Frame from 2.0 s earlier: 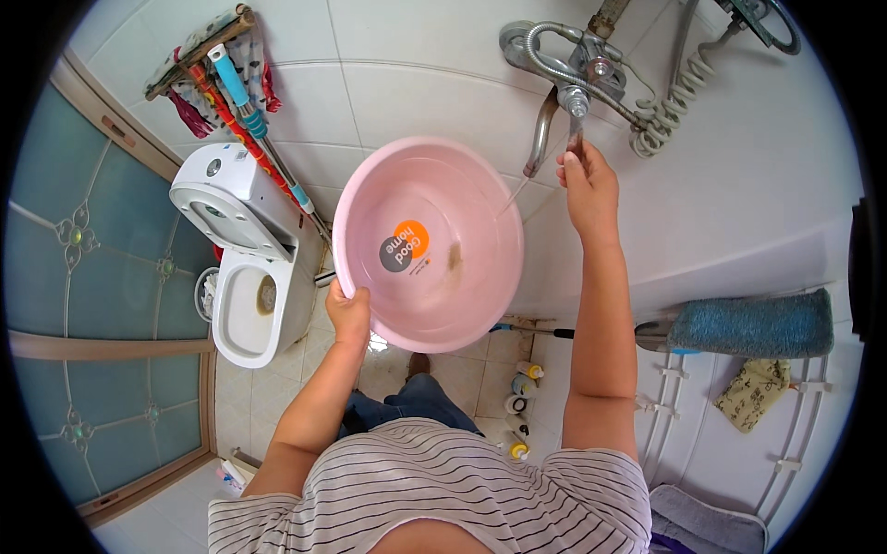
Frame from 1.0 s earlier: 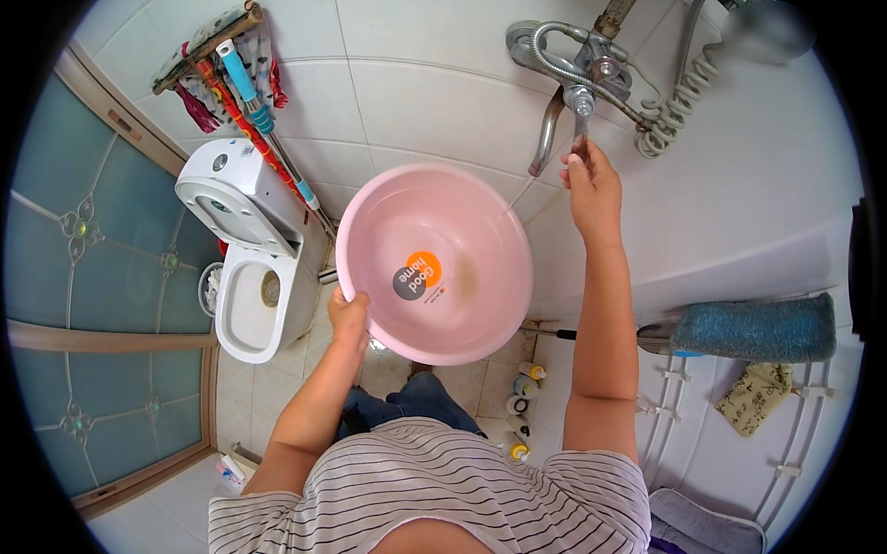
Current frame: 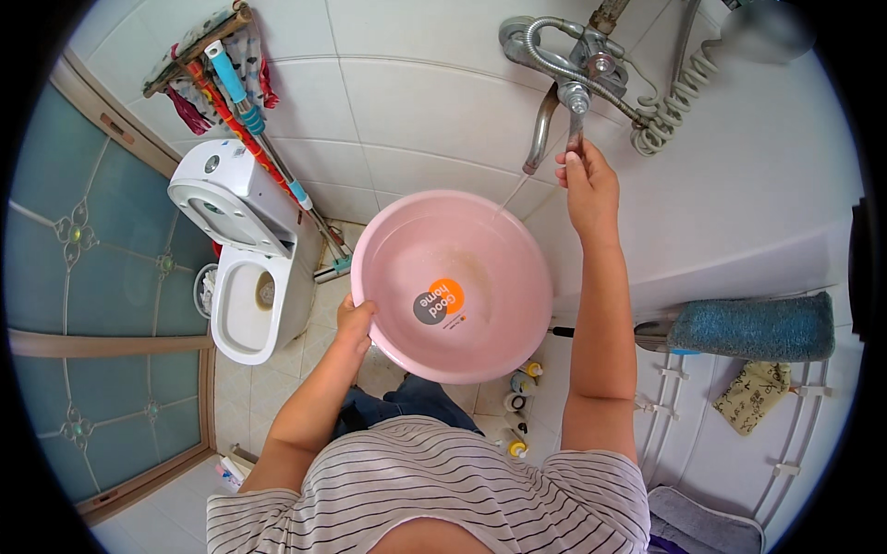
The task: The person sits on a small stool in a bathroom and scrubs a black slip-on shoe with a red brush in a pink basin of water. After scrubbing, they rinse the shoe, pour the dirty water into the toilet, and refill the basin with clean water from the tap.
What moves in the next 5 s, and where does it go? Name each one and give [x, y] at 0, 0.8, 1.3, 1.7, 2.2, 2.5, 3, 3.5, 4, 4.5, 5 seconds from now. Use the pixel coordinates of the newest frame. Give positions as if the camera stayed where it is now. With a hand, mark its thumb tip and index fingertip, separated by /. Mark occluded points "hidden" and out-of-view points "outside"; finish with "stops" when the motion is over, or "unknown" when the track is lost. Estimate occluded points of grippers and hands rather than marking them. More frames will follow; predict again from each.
pink plastic basin: [452, 287] [449, 270] [384, 229] [341, 300] [247, 290] [207, 326] [223, 335] [218, 309] [187, 321] [197, 327] [176, 316]
left hand: [375, 307]/[373, 290] [375, 293]/[374, 273] [306, 296]/[299, 275] [273, 353]/[268, 334] [212, 361]/[214, 353] [172, 397]/[186, 388] [183, 396]/[202, 387] [187, 370]/[202, 362] [178, 385]/[187, 378] [178, 361]/[171, 355] [170, 355]/[152, 340]
right hand: [572, 156]/[566, 147] [576, 152]/[567, 143] [500, 235]/[524, 222] [428, 326]/[428, 317] [325, 311]/[328, 296] [283, 336]/[286, 325] [287, 346]/[291, 330] [265, 331]/[270, 313] [243, 329]/[249, 319] [338, 333]/[344, 330] [379, 345]/[381, 345]

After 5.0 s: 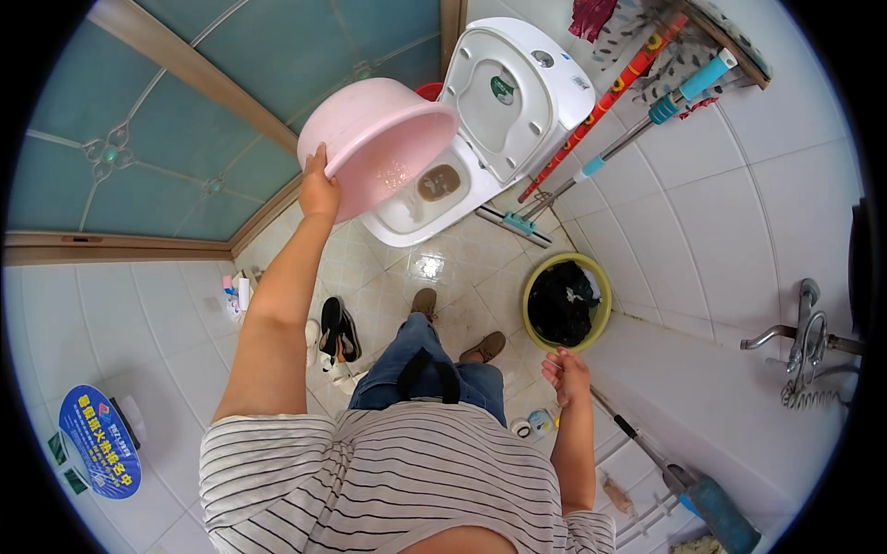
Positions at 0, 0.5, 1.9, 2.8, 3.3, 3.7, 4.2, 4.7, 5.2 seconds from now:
pink plastic basin: [377, 145] [388, 126] [670, 307] [652, 332] [641, 342] [642, 342] [641, 326] [651, 318] [666, 304]
left hand: [328, 175]/[321, 143] [324, 172]/[327, 135] [608, 316]/[610, 293] [602, 329]/[605, 311] [598, 332]/[598, 317] [602, 331]/[603, 313] [598, 324]/[601, 301] [602, 325]/[606, 300] [605, 320]/[607, 296]
right hand: [562, 351]/[558, 349] [566, 347]/[562, 344] [770, 353]/[772, 347] stops

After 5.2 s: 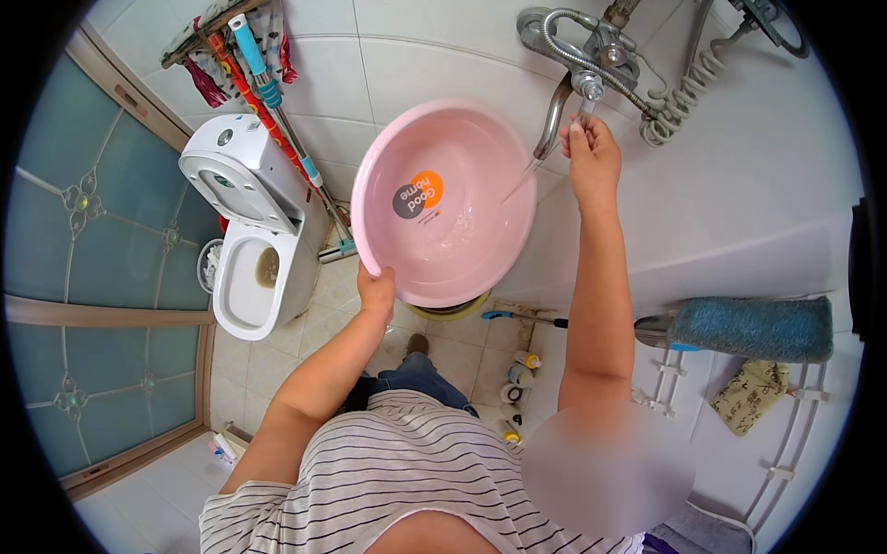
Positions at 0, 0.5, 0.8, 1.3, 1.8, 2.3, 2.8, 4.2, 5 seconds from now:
pink plastic basin: [443, 204] [466, 195] [482, 229] [424, 238] [400, 240] [290, 275] [237, 293] [168, 291] [147, 276]
chrome tap lever: [586, 111] [585, 110] [584, 112] [574, 123] [566, 122] stops
left hand: [389, 270]/[378, 249] [406, 269]/[405, 253] [414, 279]/[419, 269] [361, 290]/[361, 276] [339, 304]/[345, 294] [262, 338]/[261, 331] [229, 362]/[230, 357] [147, 312]/[141, 302] [136, 318]/[122, 300]
right hand: [574, 126]/[571, 122] [576, 127]/[569, 122] [576, 128]/[569, 120] [560, 141]/[565, 137] [541, 206]/[541, 201] [483, 223]/[481, 222] [414, 232]/[415, 231] [340, 292]/[343, 290] [324, 284]/[326, 281]

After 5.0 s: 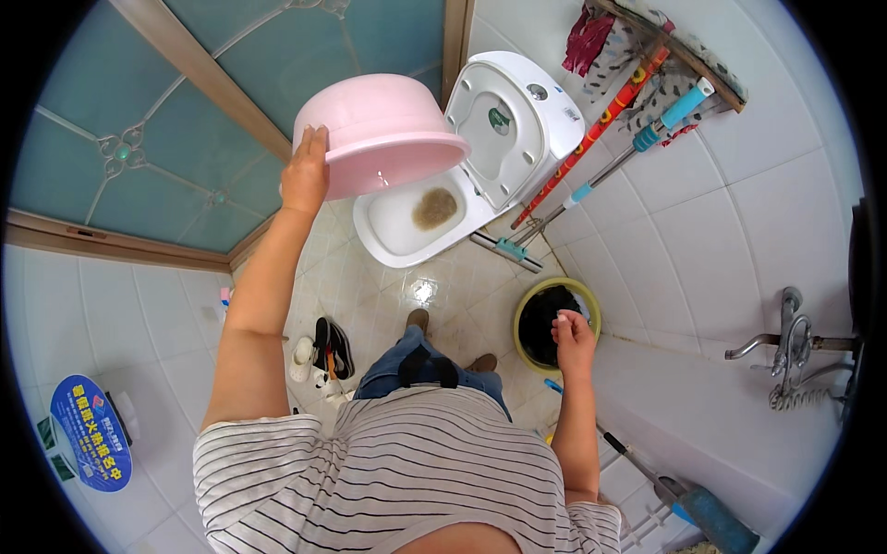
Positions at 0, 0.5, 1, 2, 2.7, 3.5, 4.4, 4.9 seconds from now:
pink plastic basin: [378, 136] [354, 139] [348, 205] [362, 233] [339, 225] [437, 226] [648, 322] [639, 331]
left hand: [318, 160]/[322, 128] [299, 174]/[293, 147] [314, 268]/[308, 267] [353, 305]/[345, 306] [319, 294]/[314, 293] [376, 287]/[368, 274] [592, 329]/[594, 314] [587, 333]/[590, 318]
right hand: [563, 317]/[560, 313] [537, 249]/[540, 242] [538, 105]/[541, 98] [533, 106]/[536, 92] [563, 174]/[566, 174] [634, 332]/[637, 327] [756, 367]/[757, 362] [757, 366]/[758, 360]

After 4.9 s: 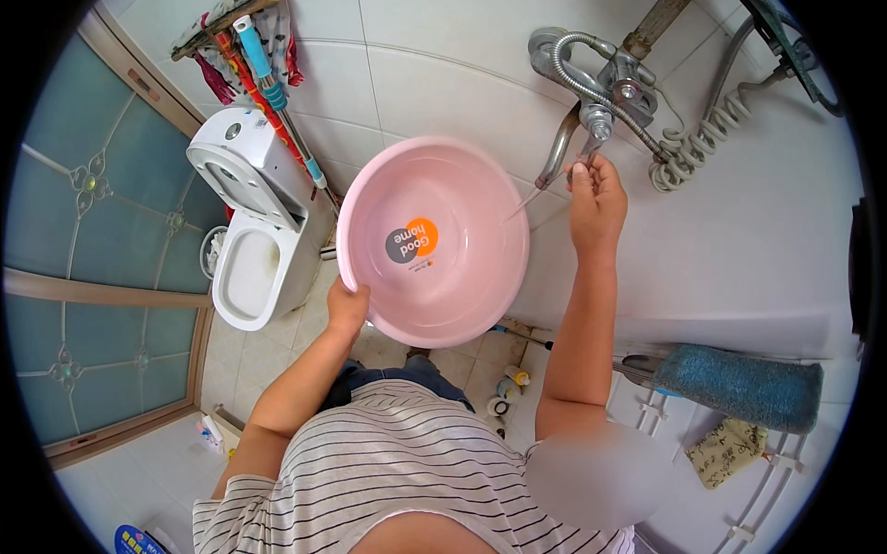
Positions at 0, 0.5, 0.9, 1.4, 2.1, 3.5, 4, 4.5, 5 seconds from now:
pink plastic basin: [432, 242] [440, 258] [452, 269] [462, 268] [465, 270] [457, 248] [444, 235] [407, 220] [410, 236]
left hand: [363, 287]/[362, 270] [370, 295]/[369, 283] [379, 297]/[380, 282] [385, 290]/[387, 276] [390, 289]/[394, 275] [370, 285]/[375, 269] [358, 290]/[360, 270] [325, 293]/[326, 275] [327, 294]/[328, 276]
right hand: [579, 166]/[577, 158] [580, 167]/[576, 162] [579, 169]/[574, 162] [579, 166]/[574, 165] [577, 178]/[575, 167] [551, 175]/[549, 174] [434, 273]/[435, 276] [358, 312]/[364, 291] [431, 279]/[436, 278]

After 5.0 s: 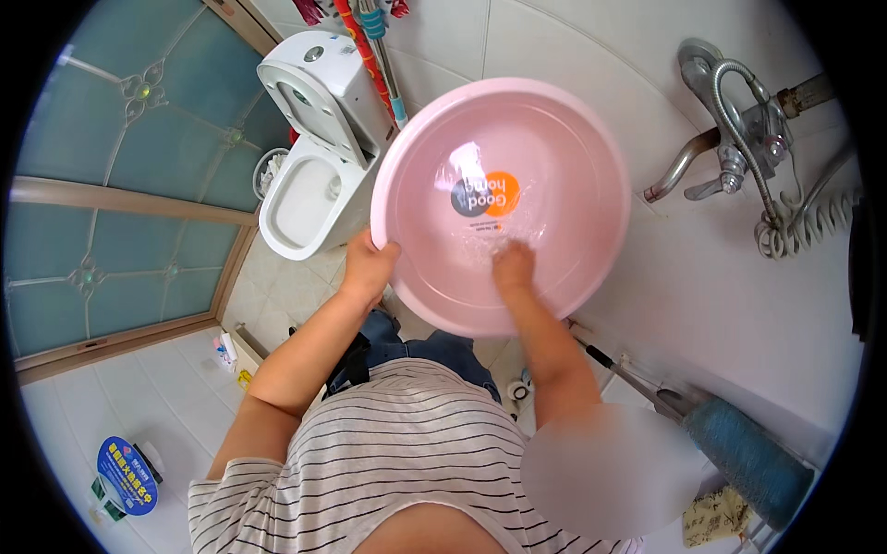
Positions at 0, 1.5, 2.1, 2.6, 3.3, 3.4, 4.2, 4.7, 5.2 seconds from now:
pink plastic basin: [500, 206] [492, 208] [436, 170] [431, 145] [415, 143] [415, 145] [379, 175] [383, 135] [414, 159]
left hand: [395, 247]/[400, 227] [385, 256]/[391, 234] [338, 241]/[340, 219] [335, 235]/[333, 213] [329, 232]/[329, 212] [328, 231]/[328, 211] [253, 171]/[250, 152] [345, 259]/[343, 242] [349, 265]/[351, 247]
right hand: [500, 252]/[505, 252] [417, 124]/[394, 92] [563, 196]/[583, 177] [477, 190]/[487, 174] [402, 285]/[408, 249] [419, 282]/[423, 247] [511, 215]/[512, 205] [456, 240]/[458, 229] [452, 199]/[462, 186]

